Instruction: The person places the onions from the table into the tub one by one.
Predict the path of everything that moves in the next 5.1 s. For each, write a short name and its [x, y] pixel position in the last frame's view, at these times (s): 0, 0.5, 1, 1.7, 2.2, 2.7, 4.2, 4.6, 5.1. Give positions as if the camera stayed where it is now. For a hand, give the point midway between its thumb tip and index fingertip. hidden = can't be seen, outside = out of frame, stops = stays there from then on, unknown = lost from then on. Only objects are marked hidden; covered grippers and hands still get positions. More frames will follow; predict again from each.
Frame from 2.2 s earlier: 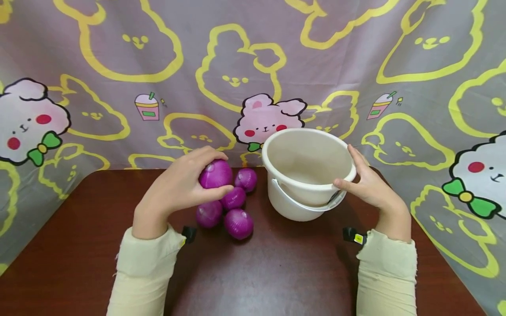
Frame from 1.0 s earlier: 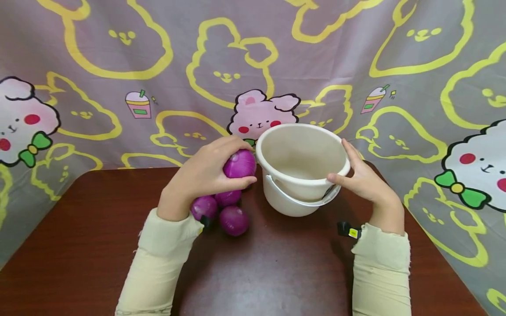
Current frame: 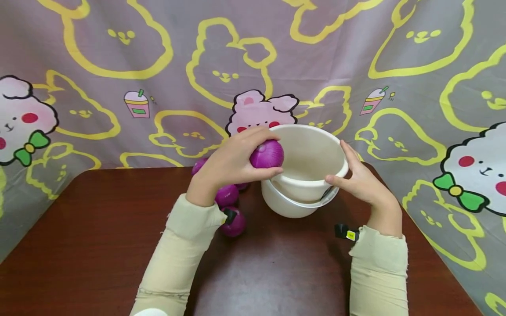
purple onion: [266, 155] [278, 150] [283, 150] [292, 157] [278, 172] stops
left hand: [281, 156] [292, 151] [298, 149] [304, 157] [303, 156] [291, 154] [239, 153] [229, 152] [228, 157]

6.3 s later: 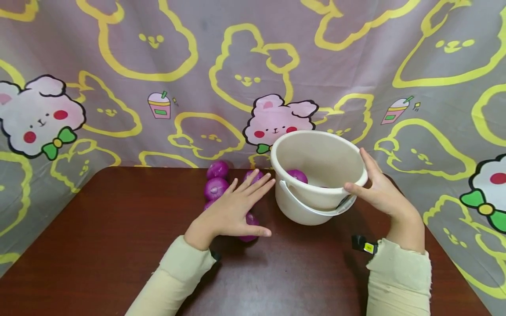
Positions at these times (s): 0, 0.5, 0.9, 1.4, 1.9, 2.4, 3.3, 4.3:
purple onion: [247, 227] [247, 227] [247, 227] [249, 228] [249, 229] [250, 227] [245, 224] [234, 215]
left hand: [272, 206] [274, 220] [266, 227] [259, 234] [258, 235] [260, 230] [258, 225] [251, 215]

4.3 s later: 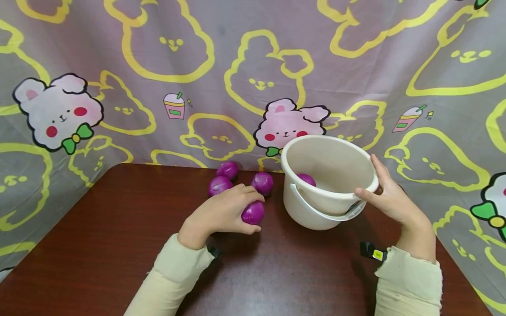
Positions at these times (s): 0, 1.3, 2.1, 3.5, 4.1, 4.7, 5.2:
purple onion: [251, 212] [242, 204] [239, 202] [239, 196] [244, 189] [262, 185] [273, 180]
left hand: [261, 216] [253, 207] [251, 206] [253, 197] [260, 190] [277, 186] [289, 181]

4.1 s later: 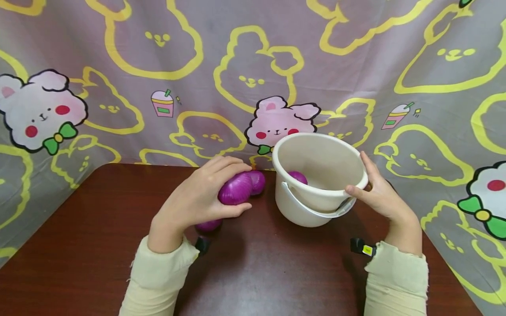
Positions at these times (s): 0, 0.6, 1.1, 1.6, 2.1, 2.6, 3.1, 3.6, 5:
purple onion: [235, 189] [253, 184] [263, 180] [273, 175] [284, 170] [296, 167] [303, 169] [304, 166] [321, 184]
left hand: [250, 190] [268, 185] [280, 180] [290, 178] [301, 172] [312, 169] [318, 170] [319, 168] [327, 171]

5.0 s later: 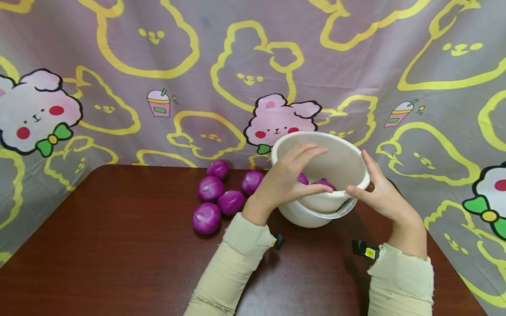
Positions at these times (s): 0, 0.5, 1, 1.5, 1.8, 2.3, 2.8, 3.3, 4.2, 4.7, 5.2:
left hand: [328, 171] [327, 170] [323, 168] [307, 156] [289, 145] [269, 145] [270, 155] [270, 165] [267, 177] [266, 181] [264, 184]

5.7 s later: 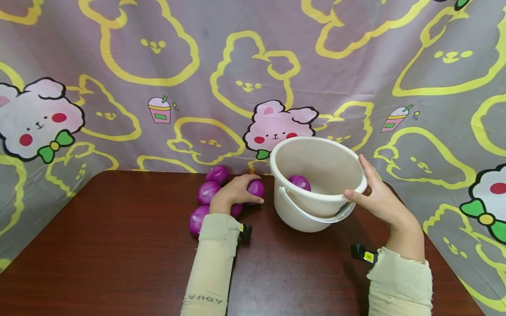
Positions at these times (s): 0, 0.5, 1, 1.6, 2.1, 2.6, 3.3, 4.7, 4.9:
purple onion: [255, 189] [254, 186] [252, 183] [252, 181] [250, 178] [249, 175] [247, 172] [244, 165] [246, 162]
left hand: [261, 189] [260, 186] [259, 183] [258, 182] [257, 178] [256, 175] [256, 172] [254, 163] [256, 160]

